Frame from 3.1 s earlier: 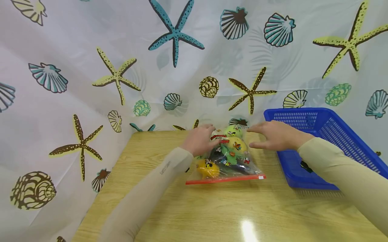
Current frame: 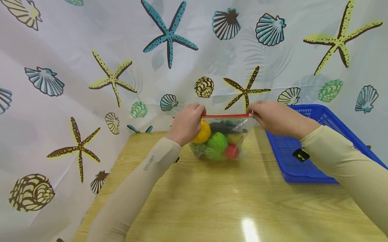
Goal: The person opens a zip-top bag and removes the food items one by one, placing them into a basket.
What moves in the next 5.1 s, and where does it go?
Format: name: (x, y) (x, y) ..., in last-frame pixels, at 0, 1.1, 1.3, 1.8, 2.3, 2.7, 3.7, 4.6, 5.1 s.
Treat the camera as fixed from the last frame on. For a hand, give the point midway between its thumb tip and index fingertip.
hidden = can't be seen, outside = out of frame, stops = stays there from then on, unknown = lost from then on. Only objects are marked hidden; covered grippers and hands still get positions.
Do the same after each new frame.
left hand: (204, 116) (247, 112) (249, 113) (233, 113) (204, 113) (188, 112) (202, 132) stops
right hand: (247, 116) (248, 114) (248, 114) (248, 115) (249, 114) (249, 113) (250, 114) (234, 114) (229, 115)

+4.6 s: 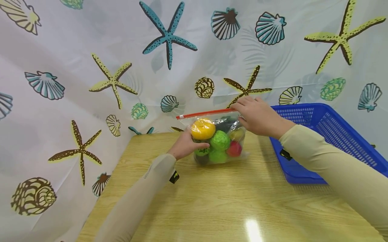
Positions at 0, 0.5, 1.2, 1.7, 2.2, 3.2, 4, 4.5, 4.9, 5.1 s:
yellow toy pumpkin: (203, 129) (203, 129) (203, 129) (203, 129) (203, 129) (203, 129) (203, 129) (206, 134) (211, 128) (218, 124)
left hand: (206, 132) (205, 134) (208, 136) (210, 138) (212, 139) stops
right hand: (234, 115) (229, 116) (229, 119) (229, 121) (230, 125) (228, 120) (217, 128) (210, 133) (214, 128) (220, 121)

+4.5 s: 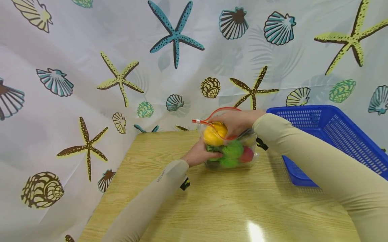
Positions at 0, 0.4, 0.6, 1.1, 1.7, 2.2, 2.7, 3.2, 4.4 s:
yellow toy pumpkin: (215, 134) (219, 128) (226, 124) (265, 105) (302, 122) (302, 135) (308, 141) stops
right hand: (215, 133) (220, 128) (226, 122) (262, 105) (298, 121) (300, 130) (276, 108) (237, 120) (236, 131)

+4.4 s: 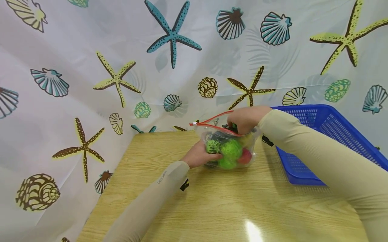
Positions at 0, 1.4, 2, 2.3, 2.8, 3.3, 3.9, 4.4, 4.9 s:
dark purple toy eggplant: (228, 133) (295, 92) (303, 143) (304, 159) stops
left hand: (217, 142) (218, 144) (218, 146) (218, 146) (217, 144) (219, 146) (219, 146) (220, 150) (220, 150)
right hand: (234, 131) (301, 93) (302, 137) (304, 142) (260, 113) (230, 121) (230, 132) (230, 143) (228, 150)

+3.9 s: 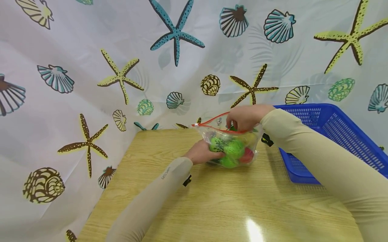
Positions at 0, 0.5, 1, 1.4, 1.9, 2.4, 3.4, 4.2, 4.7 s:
green toy cabbage: (234, 149) (234, 149) (232, 153) (234, 139) (238, 112) (282, 113) (306, 165) stops
right hand: (233, 130) (231, 141) (230, 147) (230, 135) (237, 111) (279, 112) (297, 148) (240, 121) (232, 134)

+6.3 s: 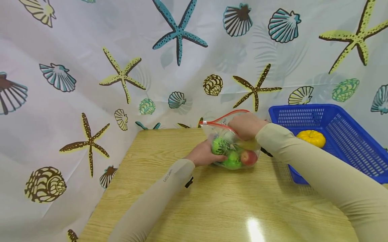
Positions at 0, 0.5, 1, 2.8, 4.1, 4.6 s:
white toy radish with green leaves: (229, 135) (231, 126) (244, 115) (330, 157) stops
right hand: (234, 132) (236, 128) (249, 112) (308, 135) (228, 138) (222, 145)

